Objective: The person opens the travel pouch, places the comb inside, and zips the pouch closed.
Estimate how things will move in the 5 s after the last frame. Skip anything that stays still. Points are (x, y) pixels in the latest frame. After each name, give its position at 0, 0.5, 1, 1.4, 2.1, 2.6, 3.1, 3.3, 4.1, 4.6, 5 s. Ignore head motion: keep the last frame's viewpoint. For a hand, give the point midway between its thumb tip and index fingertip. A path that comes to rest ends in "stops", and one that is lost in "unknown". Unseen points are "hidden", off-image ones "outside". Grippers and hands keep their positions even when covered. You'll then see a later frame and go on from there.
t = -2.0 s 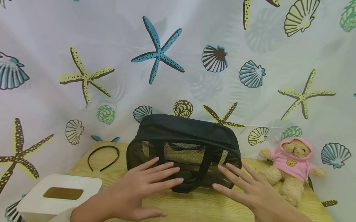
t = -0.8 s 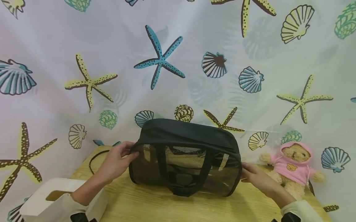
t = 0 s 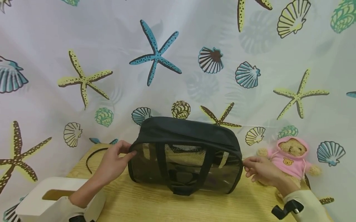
right hand: (226, 158) (230, 151) (227, 145) (224, 143) (220, 139) (214, 138) (208, 135) (205, 135) (193, 131) (183, 130) (178, 130)

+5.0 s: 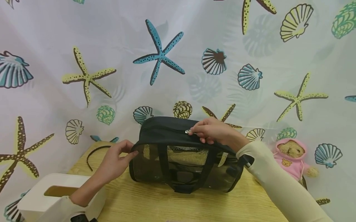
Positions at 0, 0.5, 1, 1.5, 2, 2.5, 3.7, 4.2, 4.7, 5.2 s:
left hand: (133, 147) (133, 148) (133, 148) (133, 148) (133, 147) (133, 147) (134, 147) (132, 140) (147, 141) (171, 131)
right hand: (180, 130) (172, 130) (159, 128) (151, 127) (148, 127) (142, 127) (150, 132) (171, 123) (200, 142) (198, 143)

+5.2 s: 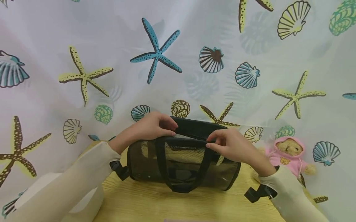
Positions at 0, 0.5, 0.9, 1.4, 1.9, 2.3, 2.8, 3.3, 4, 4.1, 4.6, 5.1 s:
right hand: (195, 142) (195, 143) (199, 144) (204, 138) (206, 131) (209, 128) (195, 208) (195, 212) (195, 210) (195, 211) (197, 210) (202, 206)

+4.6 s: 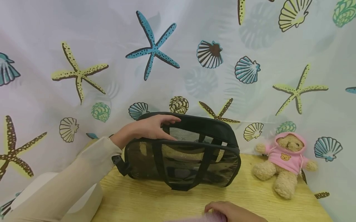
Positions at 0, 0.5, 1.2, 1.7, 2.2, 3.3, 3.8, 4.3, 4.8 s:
purple plastic comb: (199, 219) (199, 218) (203, 214) (202, 214) (208, 198) (199, 135) (195, 136) (192, 139) (189, 144)
right hand: (197, 207) (201, 204) (202, 201) (202, 199) (212, 183) (198, 132) (192, 132) (189, 135) (185, 137)

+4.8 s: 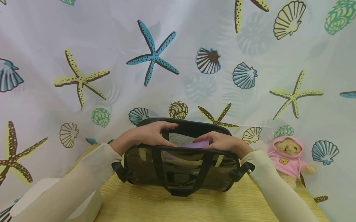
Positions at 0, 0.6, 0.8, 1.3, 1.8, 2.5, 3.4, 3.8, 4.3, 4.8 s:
purple plastic comb: (189, 148) (187, 152) (188, 154) (188, 154) (188, 156) (181, 170) (181, 170) (181, 170) hidden hidden
right hand: (185, 142) (183, 145) (183, 146) (183, 144) (183, 146) (183, 145) (178, 139) (162, 138) (147, 137) (143, 134)

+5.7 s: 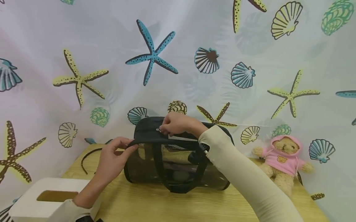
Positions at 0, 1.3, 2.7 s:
right hand: (154, 129) (190, 128) (221, 142)

